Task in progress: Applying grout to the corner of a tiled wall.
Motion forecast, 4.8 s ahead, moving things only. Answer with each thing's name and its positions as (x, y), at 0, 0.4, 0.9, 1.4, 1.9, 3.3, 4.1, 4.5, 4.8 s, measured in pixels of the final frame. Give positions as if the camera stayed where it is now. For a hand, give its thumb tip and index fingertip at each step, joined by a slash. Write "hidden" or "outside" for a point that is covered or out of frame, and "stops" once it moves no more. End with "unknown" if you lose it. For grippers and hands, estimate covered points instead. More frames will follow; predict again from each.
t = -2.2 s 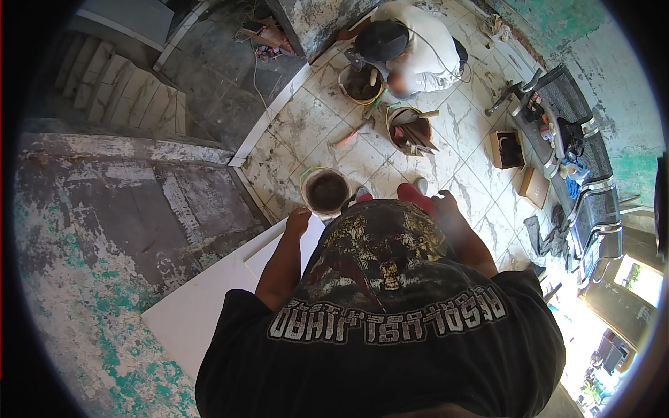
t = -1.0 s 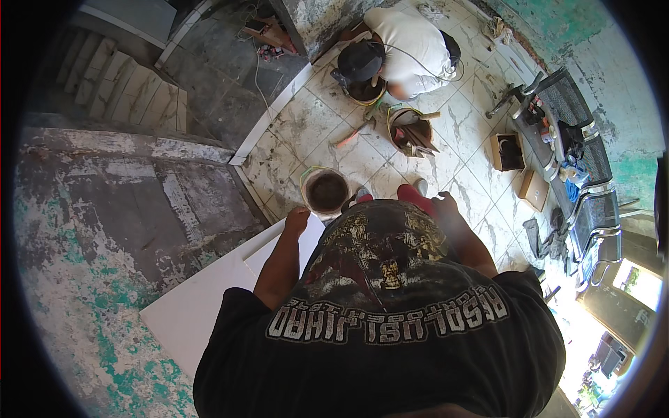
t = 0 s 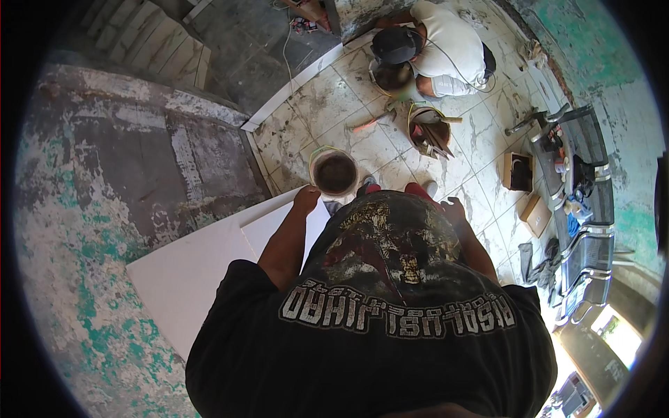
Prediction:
left hand: (319, 193)/(317, 191) (329, 198)/(326, 197) (384, 209)/(380, 210) (419, 244)/(416, 245) (407, 242)/(405, 240) (313, 199)/(311, 199) (314, 198)/(313, 199) (313, 201)/(311, 201) (310, 202)/(309, 201)
right hand: (441, 205)/(443, 201) (448, 200)/(453, 194) (490, 190)/(491, 182) (517, 200)/(516, 200) (506, 192)/(507, 187) (438, 212)/(446, 208) (434, 215)/(442, 206) stops

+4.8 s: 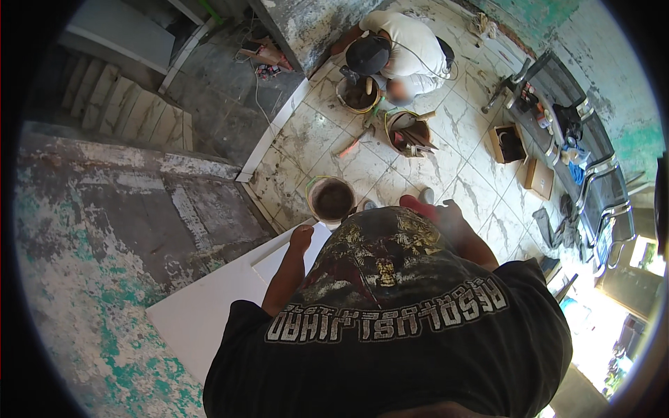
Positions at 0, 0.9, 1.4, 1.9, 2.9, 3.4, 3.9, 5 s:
left hand: (313, 227)/(312, 227) (313, 225)/(312, 224) (314, 227)/(313, 226) (314, 225)/(312, 225) (313, 225)/(311, 223) (315, 227)/(312, 226) (316, 225)/(314, 224) (398, 255)/(432, 187)

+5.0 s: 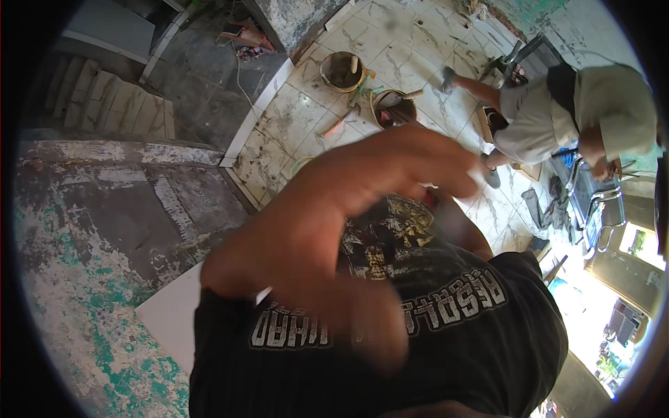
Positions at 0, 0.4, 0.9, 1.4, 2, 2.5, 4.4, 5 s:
left hand: (400, 249)/(434, 165) outside/(579, 343) outside/(523, 364) (500, 405)/(540, 346) (511, 312)/(529, 276) (478, 225)/(465, 220) (610, 205)/(604, 202) (592, 178)/(582, 178)
right hand: (428, 189)/(436, 184) (428, 193)/(436, 189) (432, 190)/(439, 184) (431, 194)/(436, 191) (427, 181)/(426, 177) (380, 160)/(381, 150) (496, 163)/(495, 153) (500, 164)/(497, 155)

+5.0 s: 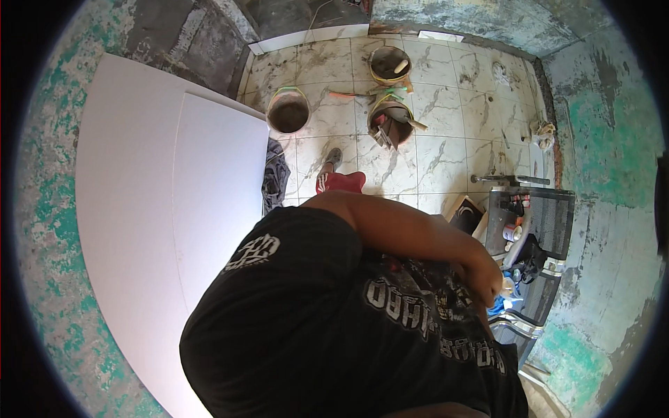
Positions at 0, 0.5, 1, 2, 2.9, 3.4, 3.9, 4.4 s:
left hand: (486, 306)/(478, 298) (335, 183)/(332, 181) (310, 193)/(309, 194) (229, 146)/(233, 150) (304, 51)/(306, 56) (315, 82)/(319, 86) (303, 91)/(305, 93) (302, 88)/(305, 90)
right hand: (423, 228)/(429, 222) (425, 259)/(427, 256) (438, 219)/(441, 215) (344, 84)/(349, 88) (282, 14)/(281, 12) (263, 43)/(262, 40) (258, 44)/(258, 43) (258, 45)/(258, 43)

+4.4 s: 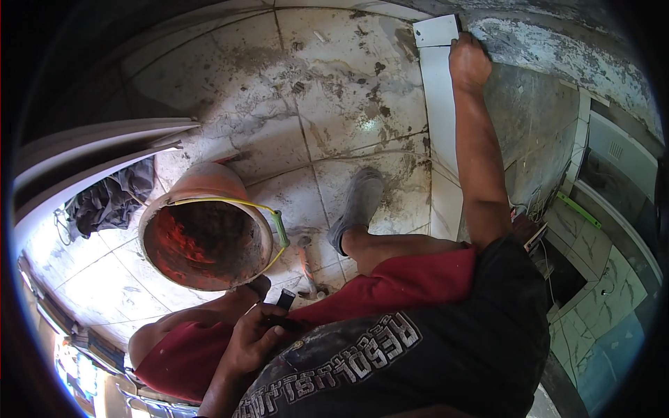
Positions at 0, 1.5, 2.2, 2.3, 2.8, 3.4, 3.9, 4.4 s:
small flat black scraper: (283, 303) (290, 323) stops
left hand: (282, 330)/(282, 317) (302, 333)/(298, 311) (305, 329)/(300, 307) stops
right hand: (456, 42)/(463, 43) (466, 42)/(467, 43) (465, 40)/(466, 43) (464, 40)/(466, 42) (463, 34)/(464, 39) (462, 28)/(463, 29) stops

